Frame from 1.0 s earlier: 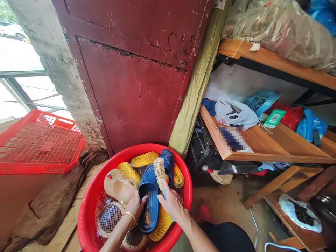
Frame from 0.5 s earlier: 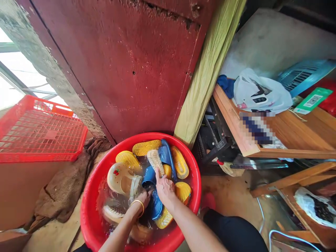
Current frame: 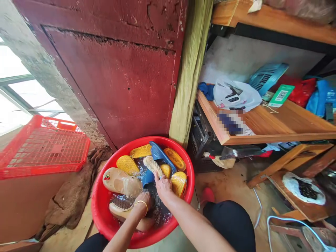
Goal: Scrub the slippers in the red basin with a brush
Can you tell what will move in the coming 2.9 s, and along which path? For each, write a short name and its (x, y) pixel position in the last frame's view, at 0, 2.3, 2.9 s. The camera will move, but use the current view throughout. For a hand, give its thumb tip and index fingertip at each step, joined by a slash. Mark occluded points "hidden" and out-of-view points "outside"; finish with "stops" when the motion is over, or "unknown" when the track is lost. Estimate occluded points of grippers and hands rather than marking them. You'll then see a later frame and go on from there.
wooden scrub brush with blue handle: (154, 168) (170, 162) (167, 161)
right hand: (162, 181)/(155, 169) (179, 176)/(173, 166) (178, 177)/(172, 166)

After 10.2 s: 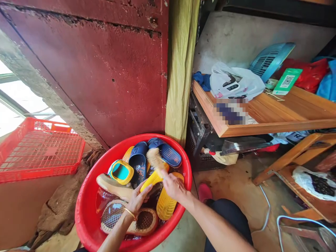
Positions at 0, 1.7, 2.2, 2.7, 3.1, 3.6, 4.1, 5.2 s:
wooden scrub brush with blue handle: (157, 163) (162, 160) (136, 182) (141, 174) (142, 172) (152, 162) (133, 186) (165, 165)
left hand: (153, 186)/(151, 181) (141, 187)/(145, 186) (145, 188)/(148, 183) unknown
right hand: (164, 184)/(161, 172) (168, 177)/(164, 167) (159, 196)/(150, 184) (163, 187)/(153, 179) (158, 187)/(157, 166) (154, 182)/(152, 170) (156, 198)/(145, 185) (162, 165)/(161, 161)

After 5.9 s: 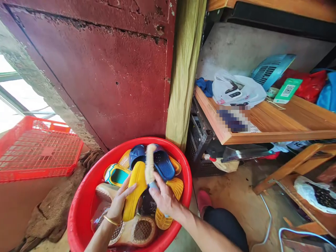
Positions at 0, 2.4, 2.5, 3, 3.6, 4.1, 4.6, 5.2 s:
wooden scrub brush with blue handle: (151, 168) hidden (159, 182) (163, 174) (161, 170) (169, 164) (138, 196) (157, 175)
yellow clog with dark insole: (135, 190) (125, 176) (121, 175) (107, 180) (99, 192) stops
yellow child's slipper with teal insole: (170, 203) (170, 203) (170, 203) (170, 203) (170, 203) (159, 194) (144, 184) (126, 183)
left hand: (138, 186)/(135, 175) (130, 182)/(112, 167) (125, 180)/(109, 168) (108, 174)/(100, 172) (166, 217)/(160, 192) (157, 193)/(158, 189) (134, 190)/(137, 182) (121, 198)/(121, 179)

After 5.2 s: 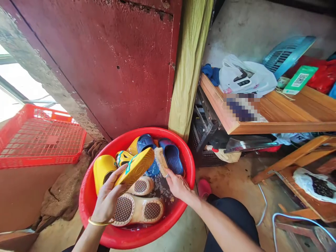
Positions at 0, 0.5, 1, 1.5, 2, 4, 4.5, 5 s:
wooden scrub brush with blue handle: (162, 163) (157, 171) (155, 184) (162, 182) (167, 179) (181, 151) (176, 149) (169, 146)
dark blue slide slipper: (148, 147) (148, 147) (148, 147) (148, 147) (148, 147) (148, 147) (148, 147) (146, 156)
yellow child's slipper with teal insole: (135, 167) (142, 185) (140, 172) (143, 168) (143, 175) (129, 160) stops
left hand: (129, 182)/(127, 165) (143, 187)/(136, 180) (141, 174)/(137, 172) (147, 176)/(144, 175) (147, 174)/(144, 173) (136, 180)/(137, 172) (154, 176)/(155, 173) (149, 168)/(147, 170)
right hand: (168, 180)/(165, 170) (165, 187)/(161, 175) (174, 208)/(163, 197) (157, 182)/(152, 176) (174, 196)/(170, 186) (177, 166)/(180, 161) unknown

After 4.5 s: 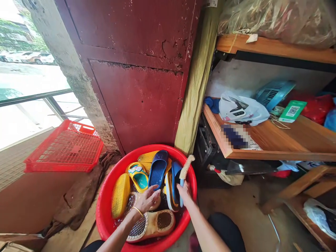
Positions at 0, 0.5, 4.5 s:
wooden scrub brush with blue handle: (179, 166) (173, 164) (169, 172)
dark blue slide slipper: (158, 170) (158, 172) (149, 191)
left hand: (160, 191)/(160, 189) (156, 182)/(155, 184) (162, 193)/(161, 198)

